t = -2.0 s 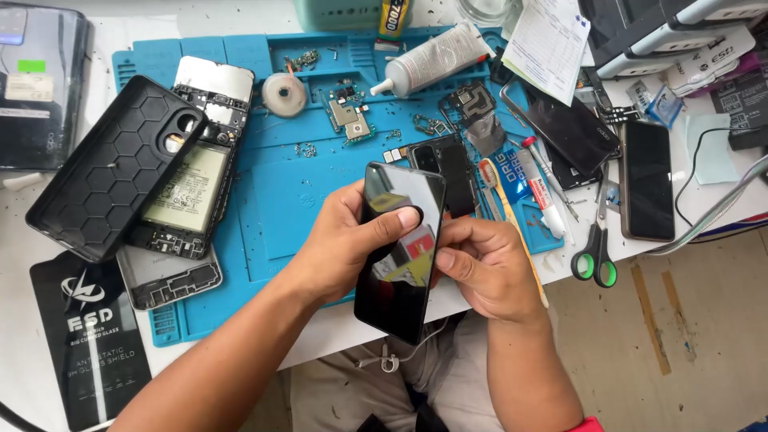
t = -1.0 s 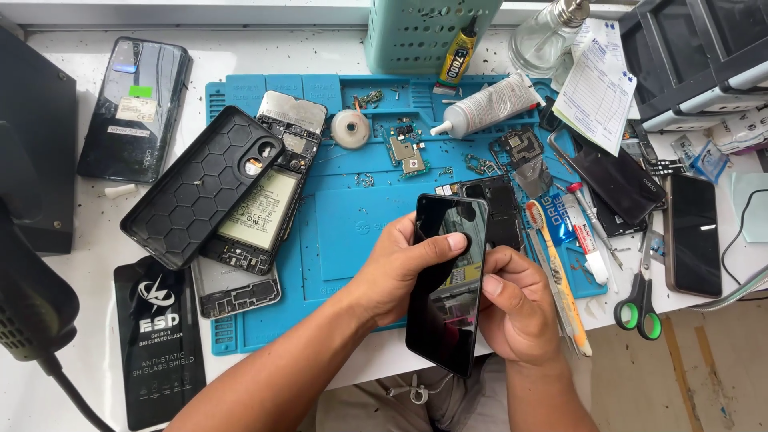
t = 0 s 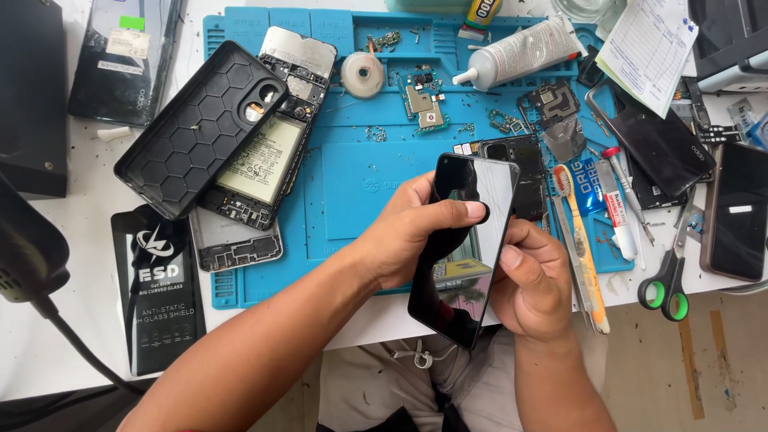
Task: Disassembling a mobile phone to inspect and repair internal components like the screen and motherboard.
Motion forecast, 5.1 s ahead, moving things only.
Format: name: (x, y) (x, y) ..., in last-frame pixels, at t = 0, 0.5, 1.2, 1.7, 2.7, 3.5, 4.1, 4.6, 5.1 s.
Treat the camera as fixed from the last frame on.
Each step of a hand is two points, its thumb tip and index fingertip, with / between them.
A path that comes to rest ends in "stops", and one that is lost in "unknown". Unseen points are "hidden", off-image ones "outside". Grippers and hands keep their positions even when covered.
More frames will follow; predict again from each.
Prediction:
black smartphone with back cover removed: (463, 250) (468, 252) (468, 253) (470, 248) (475, 250) (478, 263) stops
left hand: (496, 215)/(479, 206) (506, 218)/(487, 203) (504, 221)/(491, 207) (496, 217)/(489, 202) (495, 228)/(489, 213) (488, 240)/(490, 222) stops
right hand: (504, 250)/(494, 252) (501, 252)/(501, 267) (503, 255)/(487, 260) (508, 256)/(500, 280) (516, 265)/(503, 281) (513, 284)/(501, 289) (510, 287)/(499, 300) (509, 286)/(499, 295) (509, 284)/(498, 289)

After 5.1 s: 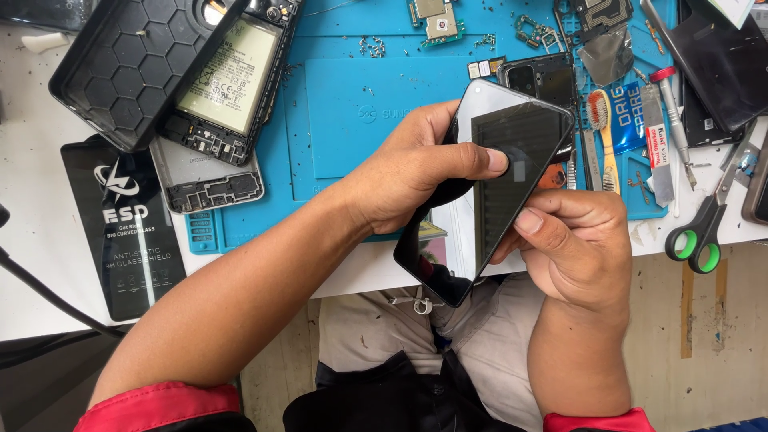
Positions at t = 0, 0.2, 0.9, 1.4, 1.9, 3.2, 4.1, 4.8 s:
black smartphone with back cover removed: (484, 192) (483, 193) (478, 195) (477, 199) (475, 198) (473, 179) (476, 164) (467, 163)
left hand: (499, 164)/(502, 143) (500, 162)/(505, 143) (498, 166)/(505, 148) (497, 166)/(499, 148) (497, 167)/(501, 148) (430, 47)/(513, 101) (418, 33)/(451, 58) (411, 40)/(447, 52)
right hand: (521, 217)/(508, 224) (522, 216)/(508, 224) (517, 217)/(505, 232) (514, 216)/(503, 233) (513, 217)/(499, 237) (537, 146)/(486, 94) (491, 224)/(443, 173) (489, 228)/(433, 174)

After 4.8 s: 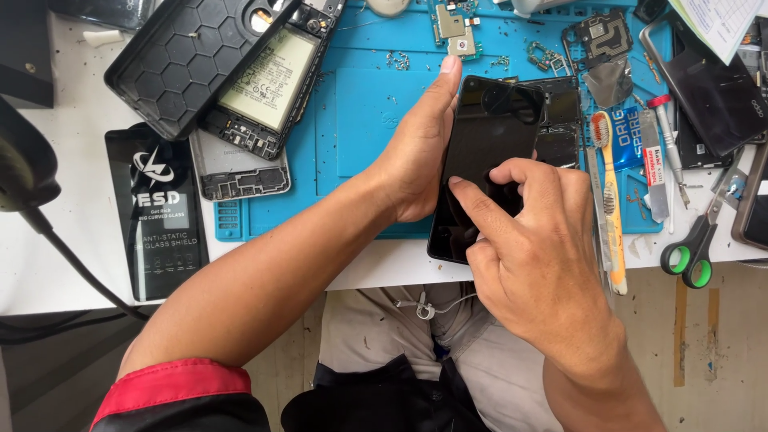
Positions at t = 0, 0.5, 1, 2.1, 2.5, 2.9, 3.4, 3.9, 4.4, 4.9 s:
black smartphone with back cover removed: (484, 172) (483, 169) (482, 163) (489, 177) (490, 181) (489, 188) (490, 190) (495, 197) (494, 209) (494, 217)
left hand: (446, 58)/(468, 72) (447, 58)/(461, 64) (504, 107)/(516, 109) (516, 136)/(514, 124) (519, 141)/(518, 128) (518, 151)/(517, 140) (521, 153)/(517, 144) (525, 161)/(527, 141) (533, 180)/(515, 173) (532, 195)/(527, 184)
right hand: (503, 231)/(454, 179) (509, 233)/(482, 184) (507, 276)/(541, 228) (506, 274)/(517, 252) (501, 277)/(510, 260) (501, 279)/(506, 264) (497, 280)/(500, 267) (523, 269)/(527, 251) (530, 235)/(523, 237) (529, 241)/(526, 244)

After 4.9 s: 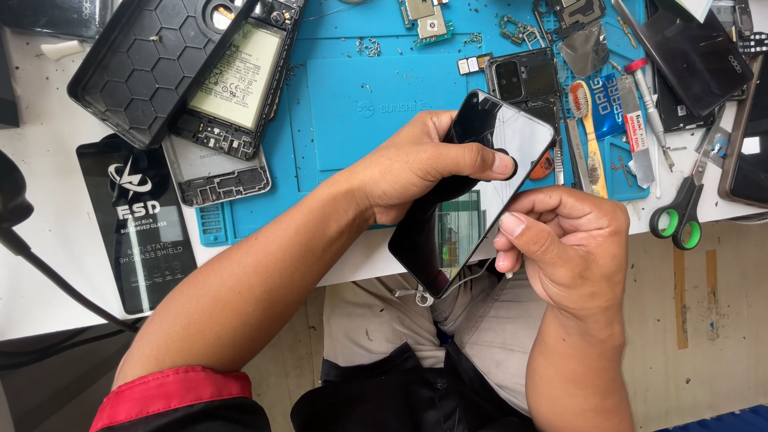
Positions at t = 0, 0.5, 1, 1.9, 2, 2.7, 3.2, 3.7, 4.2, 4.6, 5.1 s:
right hand: (508, 216)/(506, 219) (504, 220)/(504, 224) (505, 224)/(503, 228) (506, 224)/(504, 229) (506, 224)/(505, 230) (500, 223)/(502, 226) (502, 226)/(503, 235) stops

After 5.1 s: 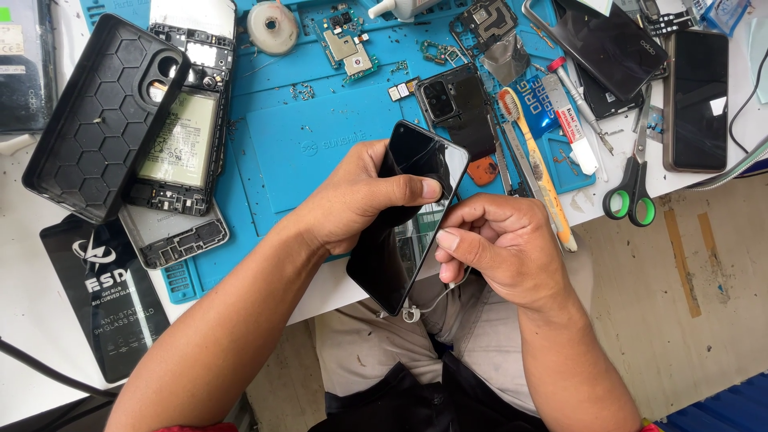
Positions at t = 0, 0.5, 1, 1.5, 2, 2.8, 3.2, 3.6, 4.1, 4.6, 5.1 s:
black smartphone with back cover removed: (407, 217) (405, 218) (403, 218) (402, 217) (400, 207) (388, 193) (390, 210) (371, 200) (383, 213) (387, 214) (379, 208)
white charging cable: (412, 314) (412, 314) (412, 314) (412, 314) (413, 314) (406, 317) (412, 329) (422, 335) stops
left hand: (434, 190)/(428, 175) (433, 187)/(425, 176) (438, 191)/(430, 183) (432, 188)/(423, 181) (414, 158)/(410, 157) (391, 136)/(392, 154) (397, 146)/(411, 163) (361, 107)/(395, 158) (385, 119)/(396, 173) (392, 121)/(406, 179) (385, 118)/(404, 170)
right hand: (441, 234)/(446, 243) (438, 234)/(445, 241) (434, 236)/(437, 238) (433, 235)/(434, 238) (411, 335)/(412, 320) (406, 326)/(411, 325) (415, 335)/(422, 333) (415, 264)/(404, 249) (407, 226)/(395, 201) (406, 215)/(398, 205) (399, 212)/(387, 200)

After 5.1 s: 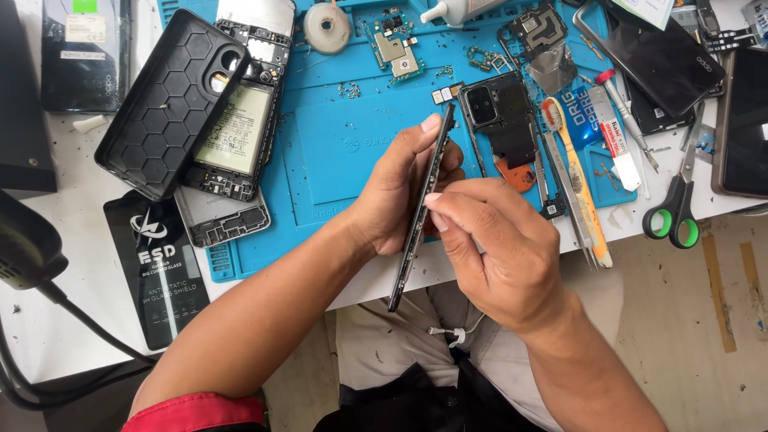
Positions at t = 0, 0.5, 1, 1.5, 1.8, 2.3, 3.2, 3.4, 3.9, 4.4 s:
black smartphone with back cover removed: (422, 208) (407, 201) (398, 197) stops
left hand: (436, 121)/(447, 173) (417, 112)/(447, 172) (398, 108)/(447, 163) stops
right hand: (444, 213)/(433, 200) (422, 230)/(412, 198) (409, 254)/(396, 215) (408, 255)/(395, 216) (409, 254)/(397, 216) (409, 257)/(398, 216) (402, 261)/(398, 214) (397, 266)/(398, 214) (385, 277)/(397, 218) (362, 287)/(395, 217)

